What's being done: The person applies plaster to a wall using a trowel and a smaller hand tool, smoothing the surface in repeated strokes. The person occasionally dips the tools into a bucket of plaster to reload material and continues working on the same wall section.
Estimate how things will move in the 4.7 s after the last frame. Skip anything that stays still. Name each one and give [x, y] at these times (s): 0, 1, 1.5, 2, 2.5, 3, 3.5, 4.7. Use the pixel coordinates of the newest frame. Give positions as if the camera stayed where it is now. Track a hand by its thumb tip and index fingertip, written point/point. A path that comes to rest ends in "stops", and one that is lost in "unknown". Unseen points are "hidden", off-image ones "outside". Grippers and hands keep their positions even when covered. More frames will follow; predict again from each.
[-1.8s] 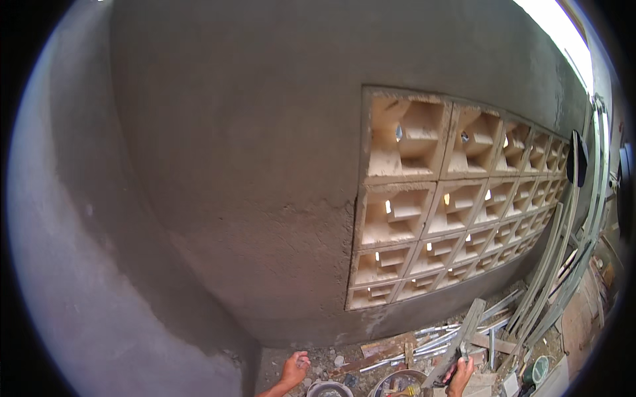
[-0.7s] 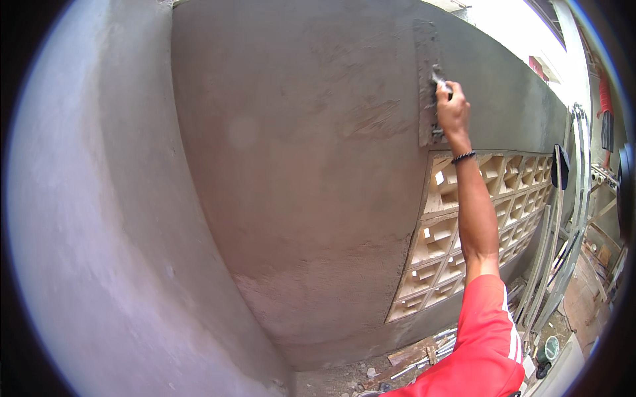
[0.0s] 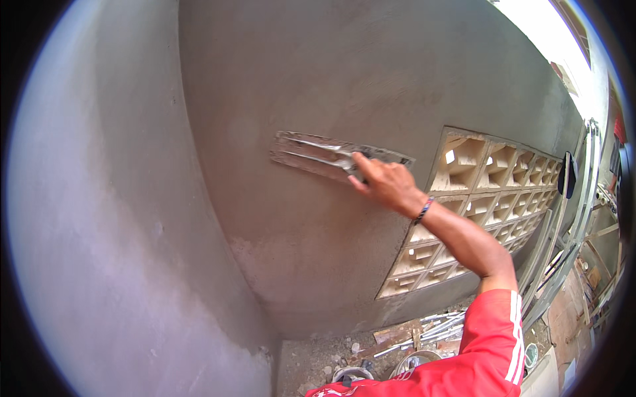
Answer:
long plastering trowel: [340, 160] [385, 120] [358, 137] [388, 118] [326, 177] [381, 171] [424, 125] [413, 189]
left hand: outside outside outside outside outside outside [145, 396]/outside [143, 385]/[133, 386]
right hand: [363, 158]/[372, 137] [391, 140]/[401, 121] [382, 150]/[392, 132] [383, 146]/[397, 132] [345, 183]/[355, 163] [394, 183]/[404, 166] [418, 151]/[431, 140] [415, 196]/[427, 184]

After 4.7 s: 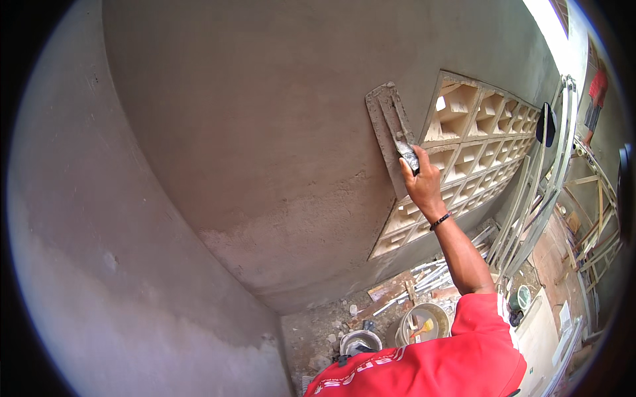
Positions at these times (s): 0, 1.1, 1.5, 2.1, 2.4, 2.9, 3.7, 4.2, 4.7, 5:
long plastering trowel: [397, 142] [329, 67] [347, 63] [353, 219] [339, 231] [374, 36] [361, 98] [367, 72] [374, 54] [378, 163]
right hand: [401, 150]/[413, 135] [344, 112]/[359, 94] [348, 92]/[365, 78] [364, 252]/[371, 239] [353, 281]/[355, 258] [412, 260]/[410, 238] [412, 266]/[406, 251] [415, 272]/[409, 259] [421, 271]/[415, 260] [412, 272]/[406, 262]

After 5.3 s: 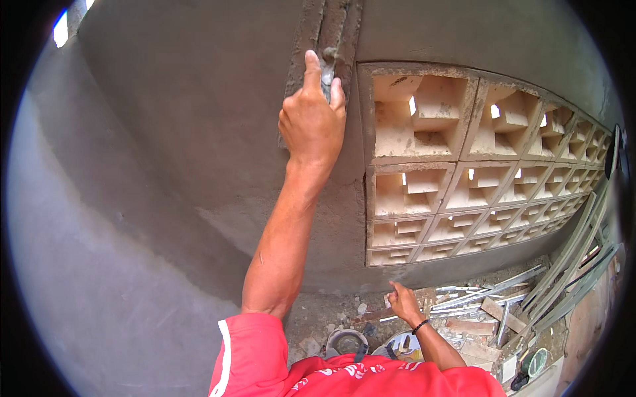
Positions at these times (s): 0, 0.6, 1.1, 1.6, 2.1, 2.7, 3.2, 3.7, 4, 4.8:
long plastering trowel: [324, 60] [283, 149] [256, 177] [241, 154] [234, 102] [182, 89] [203, 118] [220, 149] [276, 153] [271, 101]
left hand: [339, 94]/[313, 69] [292, 169]/[271, 150] [262, 179]/[241, 167] [248, 156]/[225, 146] [236, 113]/[212, 99] [182, 89]/[163, 81] [209, 122]/[188, 105] [228, 156]/[207, 138] [277, 171]/[257, 148] [285, 133]/[261, 110]
right hand: [391, 295]/[391, 283] [400, 307]/[399, 296] [403, 315]/[403, 305] [405, 311]/[405, 301] [407, 318]/[408, 308] [389, 315]/[391, 306] [401, 324]/[405, 318] [404, 320]/[407, 313] [404, 329]/[405, 322] [409, 333]/[409, 328]

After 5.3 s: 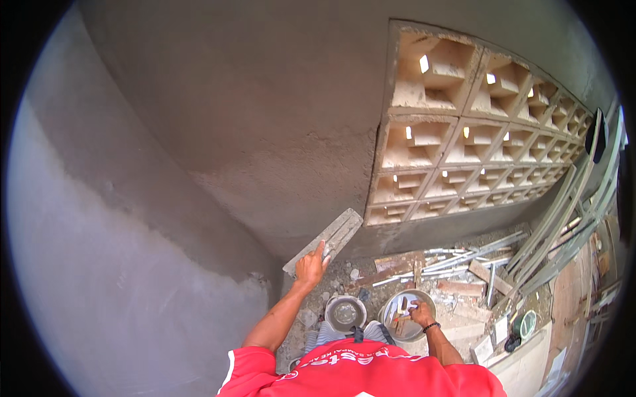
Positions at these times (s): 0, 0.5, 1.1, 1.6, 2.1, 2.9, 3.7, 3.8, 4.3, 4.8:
long plastering trowel: [324, 243] [370, 316] [393, 315] [420, 318] [291, 189] [248, 60] [288, 66] [306, 122] [296, 121] [288, 79]
left hand: [326, 258]/[320, 241] [376, 324]/[373, 316] [400, 319]/[399, 318] [418, 320]/[411, 315] [297, 214]/[268, 196] [265, 95]/[241, 74] [298, 101]/[278, 73] [310, 135]/[293, 109] [306, 131]/[284, 111] [299, 96]/[272, 80]
right hand: [408, 309]/[410, 305] [416, 374]/[418, 371] outside [427, 371]/[427, 369] [422, 311]/[422, 309] [407, 321]/[406, 319] [407, 320]/[404, 323] [408, 318]/[405, 319] [417, 321]/[414, 323] [426, 317]/[424, 317]

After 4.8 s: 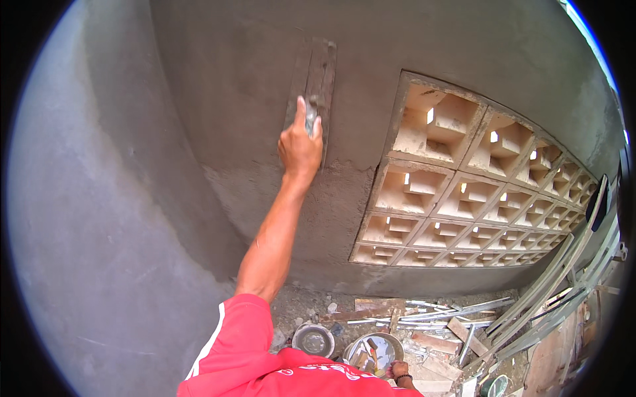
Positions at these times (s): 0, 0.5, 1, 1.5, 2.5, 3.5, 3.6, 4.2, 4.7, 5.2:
long plastering trowel: [312, 104] [341, 73] [349, 79] [351, 141] [338, 88] [359, 175] [351, 159] [331, 169] [303, 135] [350, 97]
left hand: [318, 122]/[298, 102] [347, 106]/[329, 80] [352, 107]/[332, 84] [360, 149]/[343, 127] [348, 116]/[336, 90] [361, 229]/[351, 192] [351, 242]/[336, 195] [105, 275]/[88, 267] [90, 253]/[85, 243] [92, 253]/[92, 246]
right hand: [392, 362]/[390, 362] [395, 364]/[394, 364] [408, 369]/[407, 369] [413, 371]/[411, 369] [407, 376]/[407, 375] [352, 212]/[358, 198] [358, 189]/[369, 177] [336, 183]/[348, 159] [301, 154]/[322, 130] [342, 125]/[366, 110]

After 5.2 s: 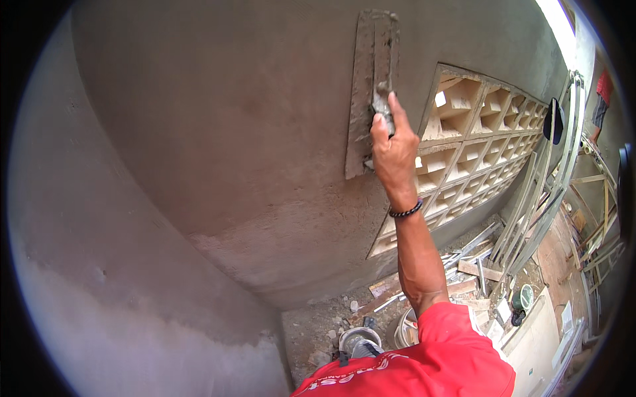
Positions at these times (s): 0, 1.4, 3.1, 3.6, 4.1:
long plastering trowel: [373, 94] [384, 59] [505, 39] outside outside
right hand: [376, 128]/[391, 106] [398, 75]/[411, 59] [512, 34]/[506, 37] outside outside

